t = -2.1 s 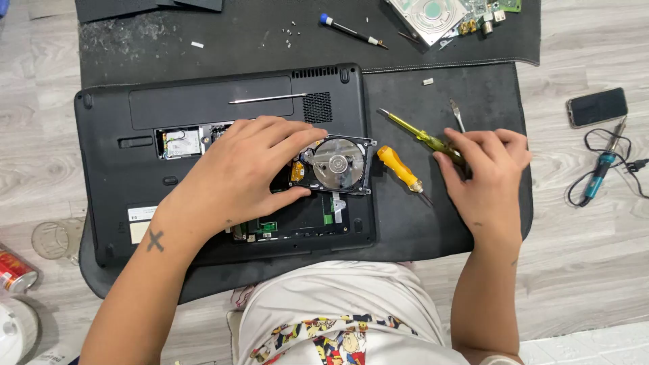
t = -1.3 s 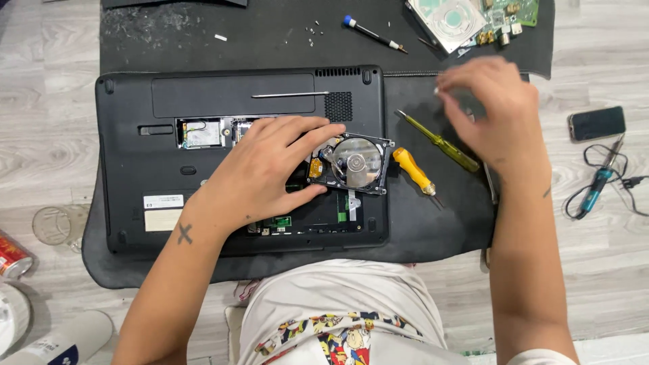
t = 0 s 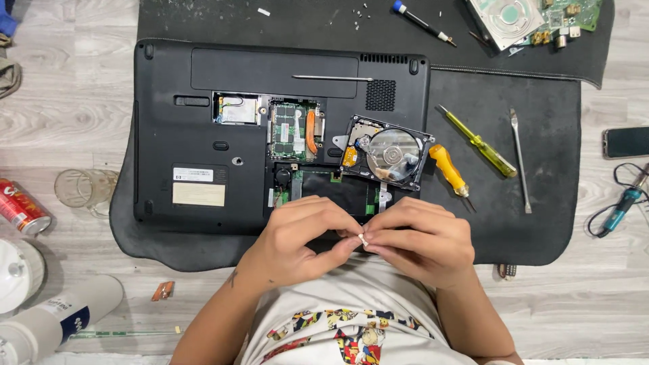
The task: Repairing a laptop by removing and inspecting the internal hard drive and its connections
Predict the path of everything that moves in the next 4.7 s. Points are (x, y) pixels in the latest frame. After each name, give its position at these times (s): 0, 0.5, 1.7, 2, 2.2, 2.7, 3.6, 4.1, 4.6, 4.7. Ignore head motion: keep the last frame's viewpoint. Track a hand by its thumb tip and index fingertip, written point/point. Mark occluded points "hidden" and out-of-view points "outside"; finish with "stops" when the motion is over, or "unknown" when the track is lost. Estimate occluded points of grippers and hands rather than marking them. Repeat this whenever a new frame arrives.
small white plastic block: (363, 239) (411, 201) (397, 219) (393, 218) (388, 216) (387, 215) (383, 223) (409, 188) (399, 180) (387, 176)
left hand: (355, 235)/(361, 233) (339, 222)/(343, 223) (384, 216)/(388, 213) (380, 214)/(384, 216) (380, 212)/(383, 213) (373, 212)/(376, 214) (375, 220)/(379, 219) (352, 186)/(354, 162) (355, 184)/(369, 114) (350, 181)/(373, 117)
right hand: (371, 238)/(366, 241) (414, 207)/(416, 206) (399, 218)/(405, 218) (394, 218)/(399, 217) (388, 218)/(395, 216) (389, 214)/(396, 213) (383, 222)/(386, 219) (416, 194)/(419, 183) (406, 186)/(408, 176) (396, 181)/(396, 173)

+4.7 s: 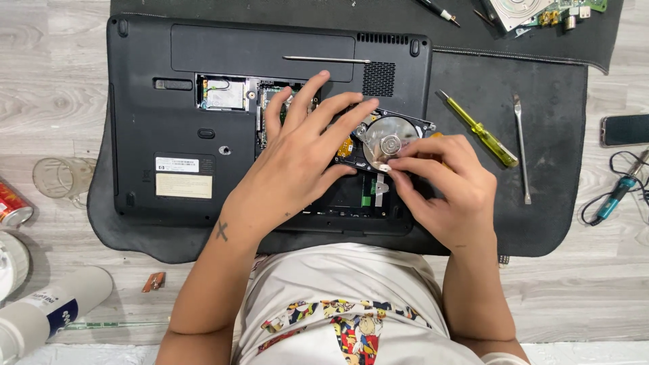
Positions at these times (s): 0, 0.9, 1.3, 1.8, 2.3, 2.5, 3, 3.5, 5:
open hard drive with exposed platter: (383, 140) (384, 147) (384, 147) (388, 144) (397, 176) (394, 186) (396, 206) (399, 191) (403, 189)
small white plastic block: (384, 167) (368, 168) (368, 169) (366, 166) (369, 194) (366, 205) (370, 221) (370, 215) (378, 217)
left hand: (345, 171)/(371, 103) (356, 170)/(383, 129) (355, 173)/(383, 130) (349, 174)/(382, 131) (356, 220)/(346, 114) (360, 228)/(369, 151) (364, 233)/(373, 179) (364, 229)/(368, 171) (363, 225)/(365, 165)
right hand: (394, 172)/(394, 164) (384, 173)/(377, 161) (383, 177)/(375, 164) (386, 187)/(410, 134) (395, 200)/(422, 185) (395, 211)/(423, 203) (401, 217)/(439, 217) (400, 223)/(440, 212) (392, 217)/(393, 208)

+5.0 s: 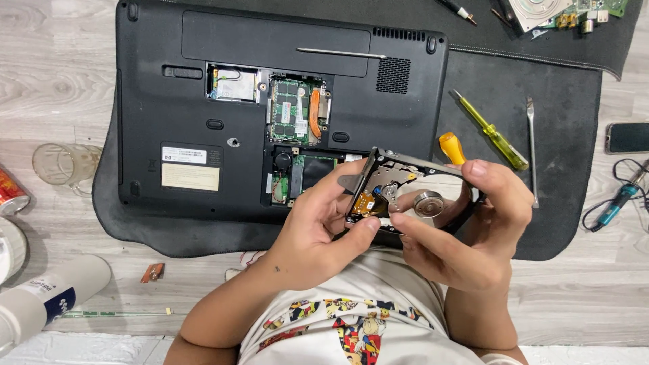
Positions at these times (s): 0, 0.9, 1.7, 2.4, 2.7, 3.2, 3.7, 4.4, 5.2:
right hand: (399, 222)/(401, 213) (393, 220)/(397, 206) (396, 220)/(402, 206) (391, 221)/(392, 201) (391, 221)/(396, 202) (392, 221)/(398, 209) (389, 217)/(398, 203) (406, 231)/(449, 199) (401, 217)/(402, 201)

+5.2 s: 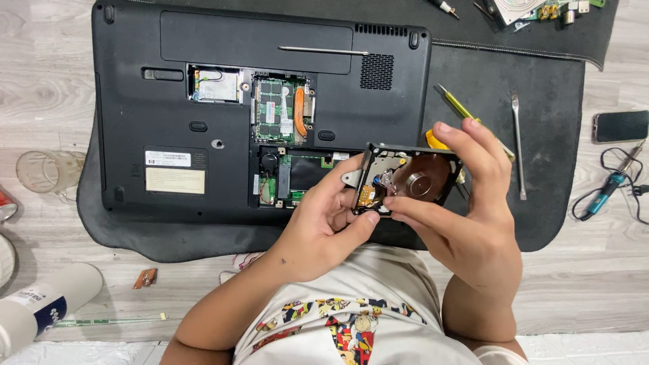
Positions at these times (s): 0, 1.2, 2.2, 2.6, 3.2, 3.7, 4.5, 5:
open hard drive with exposed platter: (410, 181) (395, 185) (396, 182) (396, 177) (395, 174) (387, 172) (385, 169) (381, 167)
small white plastic block: (383, 209) (447, 236) (418, 231) (410, 222) (407, 216) (410, 217) (422, 221) (441, 202)
left hand: (369, 224)/(370, 160) (352, 212)/(364, 159) (370, 231)/(378, 169) (372, 227)/(380, 173) (374, 223)/(383, 170) (367, 221)/(378, 163) (366, 213)/(375, 166) (364, 217)/(369, 165)
right hand: (389, 212)/(390, 196) (442, 238)/(459, 243) (419, 239)/(431, 233) (410, 233)/(421, 229) (411, 229)/(414, 213) (412, 227)/(416, 212) (417, 229)/(433, 232) (437, 218)/(450, 213)

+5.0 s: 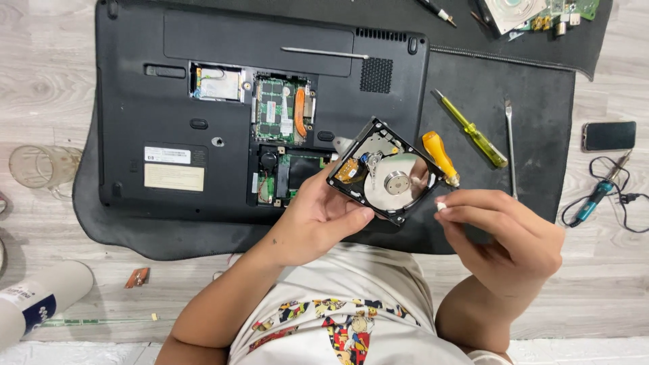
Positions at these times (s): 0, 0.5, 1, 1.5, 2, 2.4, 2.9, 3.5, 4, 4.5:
open hard drive with exposed platter: (384, 171) (341, 144) (339, 138) (362, 141) (355, 164) (366, 129) (422, 132) (442, 165) (364, 119) (373, 130)
thin white filter strip: hidden hidden hidden hidden hidden hidden hidden hidden (126, 89) (375, 216)
left hand: (367, 219)/(372, 169) (332, 183)/(319, 142) (328, 177)/(314, 148) (356, 193)/(331, 110) (352, 215)/(341, 121) (76, 148)/(47, 103) (64, 135)/(73, 133) (68, 131)/(66, 135) (111, 97)/(100, 86) (360, 216)/(361, 211)
right hand: (437, 221)/(450, 216) (449, 195)/(449, 186) (438, 202)/(438, 192) (408, 207)/(450, 143) (399, 192)/(414, 123) (401, 165)/(403, 101) (444, 174)/(446, 116) (468, 196)/(464, 150) (401, 170)/(401, 136) (374, 220)/(384, 211)

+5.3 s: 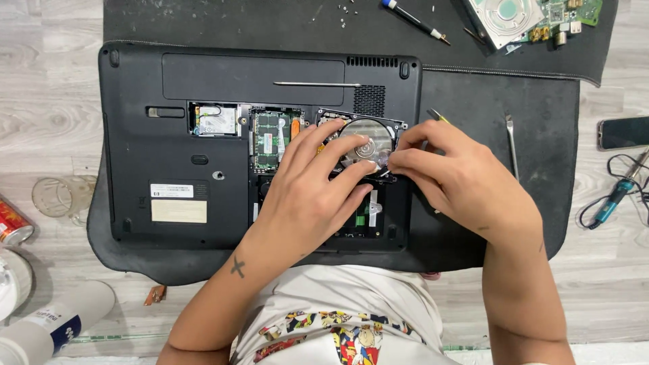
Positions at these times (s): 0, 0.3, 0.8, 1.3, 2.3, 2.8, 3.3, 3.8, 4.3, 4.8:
silver hard drive cover: (506, 16) (506, 16) (506, 16) (506, 16) (506, 16) (506, 16) (506, 16) (506, 16) outside (387, 111)
left hand: (365, 185)/(369, 163) (362, 184)/(370, 166) (362, 184)/(371, 172) (363, 185)/(370, 172) (335, 178)/(346, 96) (341, 178)/(347, 101) (335, 174)/(336, 86) (336, 176)/(337, 91) (332, 176)/(334, 92) (327, 179)/(313, 94)
right hand: (406, 170)/(392, 162) (403, 168)/(388, 160) (406, 165)/(393, 156) (406, 177)/(391, 164) (409, 173)/(401, 162) (415, 176)/(407, 163) (515, 151)/(524, 129) (503, 27)/outside (496, 23)/outside (417, 153)/(415, 118)

